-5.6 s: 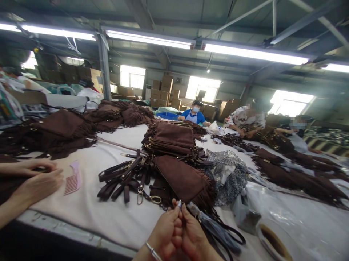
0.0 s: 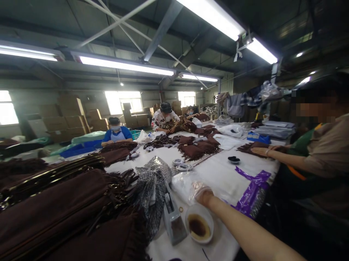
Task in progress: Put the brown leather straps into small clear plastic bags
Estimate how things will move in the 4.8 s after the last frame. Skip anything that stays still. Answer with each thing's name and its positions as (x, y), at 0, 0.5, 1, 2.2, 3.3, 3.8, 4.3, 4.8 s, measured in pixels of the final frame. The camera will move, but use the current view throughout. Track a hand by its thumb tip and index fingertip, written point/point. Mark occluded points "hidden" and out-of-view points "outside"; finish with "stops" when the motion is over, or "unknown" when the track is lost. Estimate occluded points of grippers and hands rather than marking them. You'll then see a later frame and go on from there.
small clear plastic bag: hidden (198, 193) outside outside outside outside outside outside
right hand: (191, 194)/(190, 189) (199, 195)/(200, 196) (170, 259)/outside outside outside outside outside outside

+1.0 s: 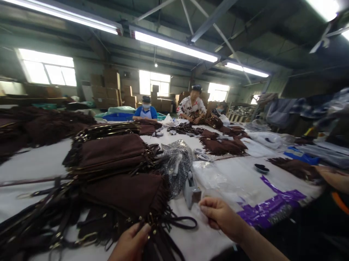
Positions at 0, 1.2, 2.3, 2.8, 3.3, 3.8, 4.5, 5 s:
small clear plastic bag: (201, 212) outside outside outside outside outside outside outside
left hand: (152, 222)/(151, 231) (139, 241)/(138, 243) (137, 239)/(143, 242) (143, 242)/(141, 249) (140, 242)/(136, 250) (138, 243)/(137, 246) (140, 238)/(136, 245) (144, 236)/(139, 245)
right hand: (199, 208)/(199, 214) (149, 252)/outside (153, 252)/outside (154, 252)/outside (149, 258)/outside outside (155, 256)/outside (149, 260)/outside

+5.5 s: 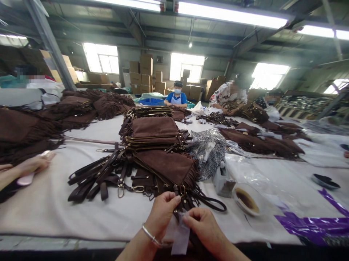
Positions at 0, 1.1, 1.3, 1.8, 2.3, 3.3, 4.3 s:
small clear plastic bag: (181, 234) (176, 217) (171, 210) (173, 198) (172, 190) (173, 191) (171, 192)
left hand: (181, 197)/(178, 201) (173, 199)/(171, 205) (171, 192)/(170, 198) (175, 192)/(174, 202) (178, 187)/(174, 194) (177, 188)/(173, 198) (174, 191)/(172, 201)
right hand: (185, 217)/(185, 224) (178, 197)/(179, 207) (177, 201)/(179, 208) (177, 195)/(179, 200) (184, 192)/(180, 186) (179, 194)/(177, 196) (175, 195)/(176, 196)

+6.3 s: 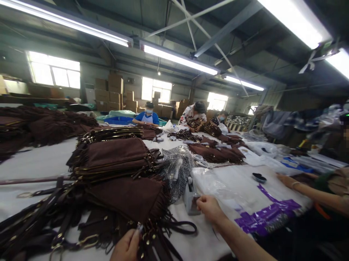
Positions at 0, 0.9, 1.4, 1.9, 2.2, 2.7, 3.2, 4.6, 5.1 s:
small clear plastic bag: (139, 228) (138, 232) (138, 234) (140, 235) (138, 237) (136, 237) (135, 236) (129, 238) (129, 238)
left hand: (141, 229)/(141, 242) (135, 238)/(139, 245) (134, 242)/(138, 246) (138, 234)/(139, 246) (136, 236)/(136, 246) (134, 237)/(137, 250) (136, 237)/(139, 250) (138, 254)/outside (149, 258)/outside
right hand: (199, 204)/(198, 208) (138, 229)/(140, 241) (138, 232)/(141, 241) (144, 237)/(142, 238) (143, 235)/(142, 238) (138, 236)/(138, 250) (132, 235)/(131, 239) outside outside

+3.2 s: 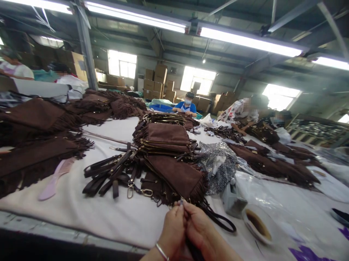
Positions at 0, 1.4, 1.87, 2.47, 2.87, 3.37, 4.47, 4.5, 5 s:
small clear plastic bag: (181, 203) (176, 202) (176, 202) (187, 199) (181, 201) (189, 193) stops
brown leather wrist strap with gold clasp: (220, 220) (220, 220) (220, 220) (212, 238) (210, 237) (215, 232) (225, 224) (226, 224) (226, 233)
left hand: (184, 203)/(186, 214) (185, 216)/(183, 224) (192, 225)/(191, 230) (195, 210)/(194, 213) (178, 199)/(179, 195) (187, 181)/(180, 183) (187, 178)/(185, 185) stops
right hand: (181, 201)/(180, 203) outside outside (212, 218)/(211, 229) (212, 218)/(212, 230) (213, 213)/(213, 223) (227, 205)/(225, 214) (227, 205)/(225, 214) (223, 213)/(214, 215)

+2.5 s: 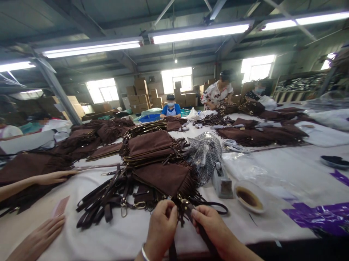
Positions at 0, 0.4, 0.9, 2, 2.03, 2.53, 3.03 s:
brown leather wrist strap with gold clasp: (203, 228) (201, 227) (205, 221) (207, 211) (208, 211) (201, 220) (209, 207)
left hand: (176, 207)/(177, 211) (165, 202)/(166, 198) (166, 184)/(160, 187) (163, 181)/(162, 188) (163, 182)/(163, 189) (166, 182)/(163, 190) (166, 182)/(164, 186)
right hand: (191, 210)/(194, 220) (192, 210)/(196, 221) (193, 204)/(197, 214) (199, 193)/(203, 202) (199, 193)/(203, 202) (191, 203)/(189, 207) (194, 235)/(187, 213)

